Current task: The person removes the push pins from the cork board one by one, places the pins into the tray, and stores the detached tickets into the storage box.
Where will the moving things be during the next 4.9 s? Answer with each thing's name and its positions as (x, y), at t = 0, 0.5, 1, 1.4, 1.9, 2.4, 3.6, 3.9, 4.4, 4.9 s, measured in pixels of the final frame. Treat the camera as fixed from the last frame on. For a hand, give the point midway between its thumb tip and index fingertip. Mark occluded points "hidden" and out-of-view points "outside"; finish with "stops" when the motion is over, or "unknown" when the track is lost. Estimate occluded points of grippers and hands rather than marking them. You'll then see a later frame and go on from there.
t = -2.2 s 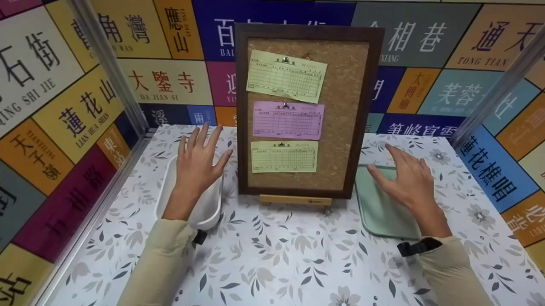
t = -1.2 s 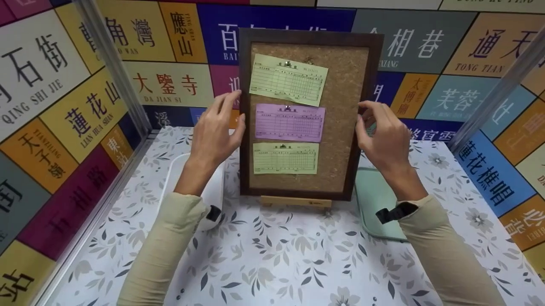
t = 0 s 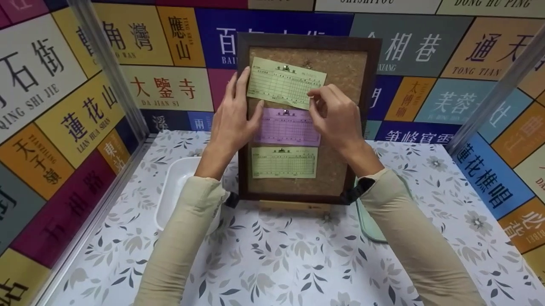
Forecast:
metal push pin: (286, 67) (286, 67) (286, 67) (286, 67) (285, 67) (286, 67) (286, 68) (286, 69) (289, 73) (317, 82)
left hand: (261, 81) (263, 84) (258, 87) (258, 90) (260, 90) (261, 86) (262, 89) (261, 89) (260, 91) (254, 95)
right hand: (316, 94) (307, 86) (302, 77) (298, 71) (292, 66) (292, 66) (292, 66) (292, 68) (297, 72) (324, 82)

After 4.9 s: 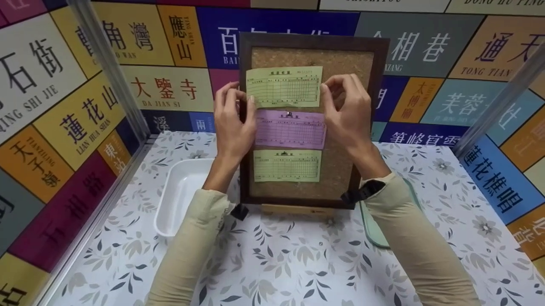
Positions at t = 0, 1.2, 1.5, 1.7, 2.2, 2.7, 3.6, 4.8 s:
yellow-green paper ticket: (284, 87) (253, 104) (248, 115) (247, 121) (242, 137) (223, 157) (211, 175) (206, 191)
metal push pin: (322, 84) (390, 138) (397, 147) (398, 155) (398, 159) (395, 163) (383, 174) (378, 197)
left hand: (256, 97) (217, 119) (213, 127) (210, 129) (203, 128) (209, 131) (205, 148) (201, 163)
right hand: (329, 83) (397, 137) (404, 148) (404, 155) (403, 158) (399, 161) (388, 172) (384, 195)

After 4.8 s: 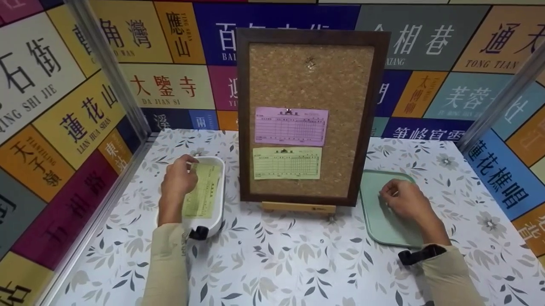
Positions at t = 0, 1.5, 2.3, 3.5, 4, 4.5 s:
yellow-green paper ticket: (203, 190) (195, 198) stops
left hand: (201, 161) (206, 157) (234, 133) (257, 115) (261, 113) (262, 115)
right hand: (386, 191) (388, 184) (381, 156) (332, 136) (320, 126) (311, 121)

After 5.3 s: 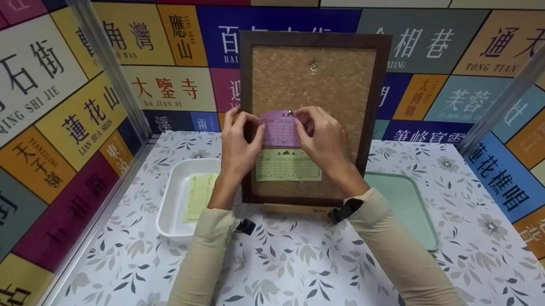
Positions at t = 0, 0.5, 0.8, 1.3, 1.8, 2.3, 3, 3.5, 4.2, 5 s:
pink paper ticket: (290, 129) (289, 129) (288, 129) (289, 128) (289, 128) (291, 128) (287, 129) (276, 134) (239, 142) (215, 163)
metal push pin: (290, 112) (290, 112) (290, 114) (290, 114) (290, 116) (298, 119) (327, 125) (360, 139) (390, 162) (398, 168)
left hand: (267, 120) (267, 121) (267, 121) (267, 121) (267, 121) (267, 121) (258, 122) (248, 123) (223, 131) (206, 133)
right hand: (301, 114) (297, 111) (297, 112) (296, 113) (296, 115) (304, 117) (332, 122) (366, 138) (395, 160) (403, 165)

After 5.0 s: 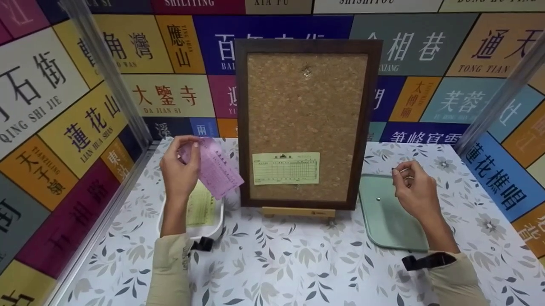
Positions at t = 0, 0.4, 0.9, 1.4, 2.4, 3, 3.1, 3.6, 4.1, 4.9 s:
pink paper ticket: (213, 167) (203, 172) (197, 187) (197, 197) (198, 201) stops
metal push pin: (393, 169) (389, 174) (384, 183) (381, 196) (382, 200) stops
left hand: (203, 138) (197, 142) (200, 157) (206, 170) (214, 176) (221, 172) (224, 168) (239, 153) (250, 151) (256, 154)
right hand: (398, 166) (393, 172) (390, 180) (388, 195) (388, 197) (388, 199) (388, 199) (390, 190) (391, 172) (369, 175)

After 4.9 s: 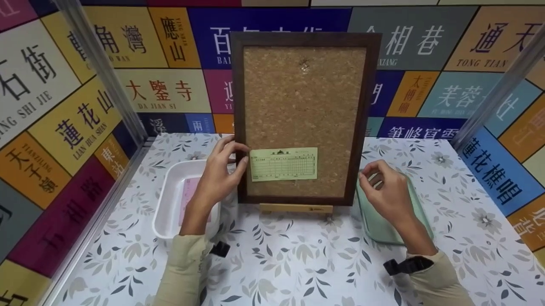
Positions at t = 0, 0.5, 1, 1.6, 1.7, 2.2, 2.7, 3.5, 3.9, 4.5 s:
metal push pin: (280, 150) (280, 150) (280, 150) (280, 150) (280, 150) (280, 150) (280, 153) (278, 153) (279, 154) (291, 156)
left hand: (253, 150) (255, 152) (255, 155) (259, 158) (259, 158) (259, 160) (259, 160) stops
right hand: (367, 170) (340, 175) (313, 168) (294, 155) (293, 154) (288, 151) (287, 151) (285, 151) (285, 153) (295, 155)

